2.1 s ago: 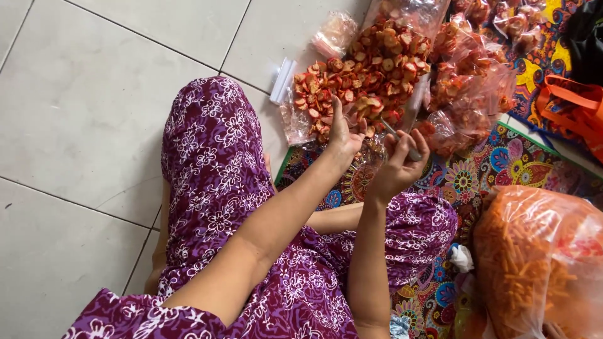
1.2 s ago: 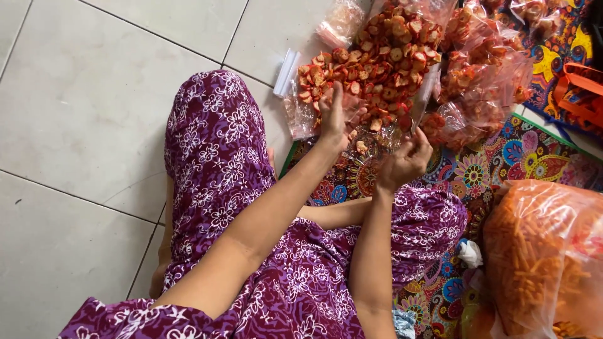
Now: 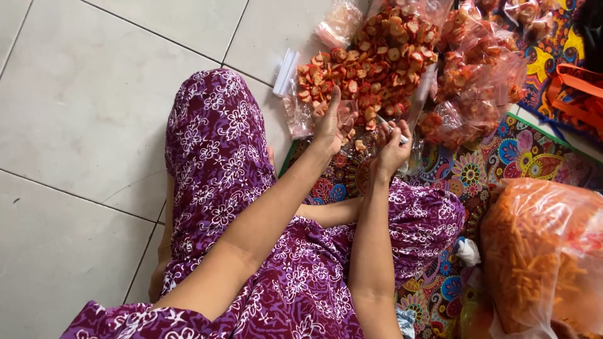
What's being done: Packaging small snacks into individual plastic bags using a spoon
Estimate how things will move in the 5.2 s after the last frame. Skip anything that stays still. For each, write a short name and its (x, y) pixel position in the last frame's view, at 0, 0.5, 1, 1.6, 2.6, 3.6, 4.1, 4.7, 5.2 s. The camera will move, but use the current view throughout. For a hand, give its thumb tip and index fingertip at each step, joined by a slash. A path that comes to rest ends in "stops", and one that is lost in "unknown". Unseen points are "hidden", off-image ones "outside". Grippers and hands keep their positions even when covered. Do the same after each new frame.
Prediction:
small metal spoon: (387, 125) (394, 121) (387, 125) (367, 131) (359, 126) stops
small clear zip bag: (345, 115) (348, 113) (358, 109) (349, 109) (349, 134) (347, 138) stops
left hand: (333, 90)/(325, 103) (333, 88)/(341, 103) (335, 87)/(345, 110) (342, 90)/(351, 96) (362, 145)/(366, 125) (350, 121)/(349, 123) (354, 122)/(351, 128) (355, 124)/(354, 122) (356, 127)/(354, 125)
right hand: (398, 128)/(404, 123) (412, 131)/(421, 125) (407, 135)/(412, 124) (361, 149)/(361, 137) (364, 133)/(362, 129) (360, 132)/(361, 132) stops

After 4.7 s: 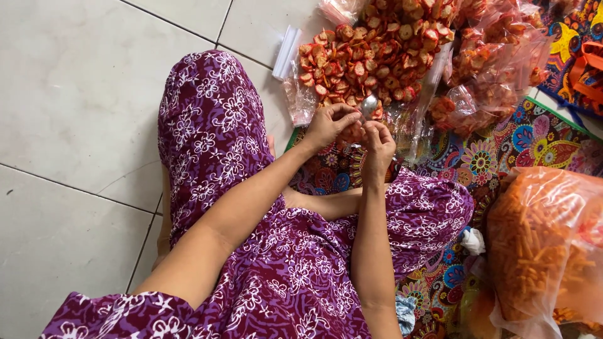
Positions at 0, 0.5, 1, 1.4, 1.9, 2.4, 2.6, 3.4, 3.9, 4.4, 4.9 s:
small clear zip bag: (354, 131) (354, 132) (352, 136) (353, 140) (348, 129) (499, 96) (493, 89) hidden hidden hidden hidden
small clear zip bag: hidden hidden hidden hidden hidden hidden hidden (298, 93) (296, 62) (355, 105) (386, 112)
small clear zip bag: hidden hidden hidden hidden hidden hidden hidden (298, 93) (295, 64) (352, 104) (300, 78)
left hand: (361, 114)/(360, 112) (363, 118)/(360, 115) (360, 114)/(361, 115) (359, 121)/(360, 123) (348, 105)/(351, 109) (269, 74)/(270, 49) (282, 90)/(280, 65) (293, 95)/(296, 76) (284, 62)/(287, 52) (349, 112)/(351, 97) (279, 72)/(286, 59)
right hand: (366, 122)/(365, 123) (363, 122)/(363, 122) (362, 124)/(361, 124) (361, 127)/(360, 127) (356, 129)/(356, 127) (492, 96)/(500, 99) (474, 97)/(490, 92) (347, 134)/(346, 125) (348, 130)/(347, 122) (356, 125)/(357, 111) (382, 130)/(391, 116)

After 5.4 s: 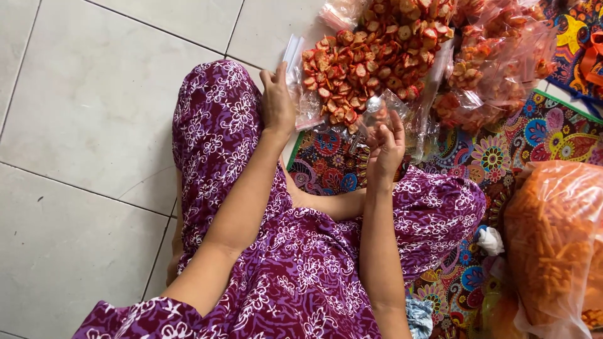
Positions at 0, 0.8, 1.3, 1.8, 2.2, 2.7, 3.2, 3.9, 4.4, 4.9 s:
small clear zip bag: (387, 110) (373, 108) (356, 126) (358, 128) (358, 126) (364, 110) (349, 114) (334, 111) (333, 110) (326, 105)
left hand: (281, 89)/(283, 60) (353, 113)/(352, 118) (358, 114)/(353, 119) (357, 120)/(352, 126) (355, 122)/(348, 131) (362, 126)/(346, 139) (334, 101)/(358, 86) (340, 99)/(345, 84) (338, 99)/(340, 89) (303, 83)/(325, 81)
right hand: (381, 127)/(392, 112) (374, 122)/(386, 111) (351, 128)/(362, 109) (354, 132)/(364, 108) (361, 125)/(362, 128) (366, 125)/(370, 118) (353, 125)/(357, 121) (337, 131)/(340, 118) (339, 128)/(344, 116) (346, 146)/(359, 137)

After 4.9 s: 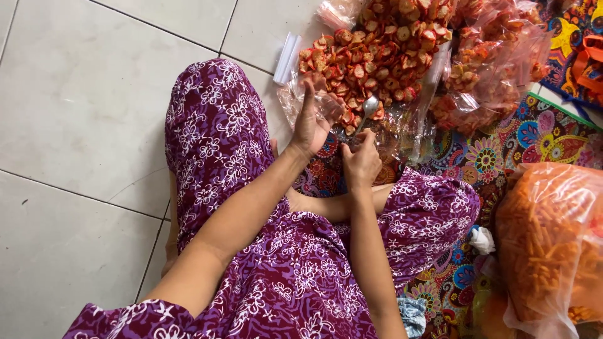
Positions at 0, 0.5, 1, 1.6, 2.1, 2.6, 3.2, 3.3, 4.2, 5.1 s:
small metal spoon: (364, 120) (385, 122) (398, 127) (384, 125) (414, 120) (400, 108) (409, 126) (410, 129) (382, 123) (410, 121)
small clear zip bag: (325, 106) (318, 102) (319, 102) (325, 102) (350, 102) (366, 106) (352, 99) (351, 95) (344, 99) (354, 102)
left hand: (303, 84)/(324, 81) (298, 77)/(321, 79) (302, 73)/(320, 77) (311, 72)/(334, 86) (329, 80)/(350, 87) (337, 85)/(355, 92) (325, 80)/(347, 85) (325, 78)/(345, 83) (312, 81)/(337, 86) (325, 85)/(349, 90)
right hand: (344, 147)/(357, 138) (397, 119)/(402, 110) (415, 140)/(420, 130) (399, 131)/(405, 124) (445, 128)/(452, 117) (428, 99)/(432, 83) (435, 132)/(441, 119) (430, 136)/(435, 123) (396, 130)/(401, 120) (431, 127)/(435, 113)

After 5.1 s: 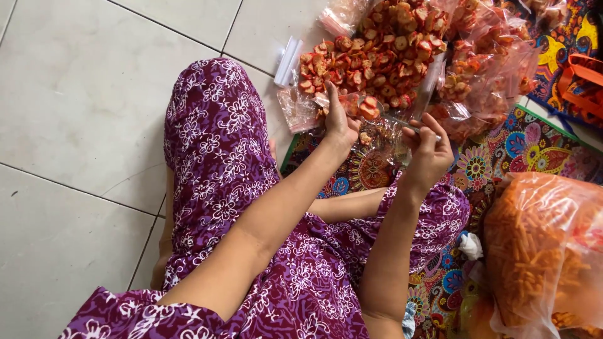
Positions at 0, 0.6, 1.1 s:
small metal spoon: (403, 122) (386, 118) (377, 142)
left hand: (322, 87)/(345, 93) (327, 88)/(351, 99) (336, 90)/(354, 97)
right hand: (423, 130)/(427, 116) (405, 135)/(405, 121) (378, 160)/(384, 150)

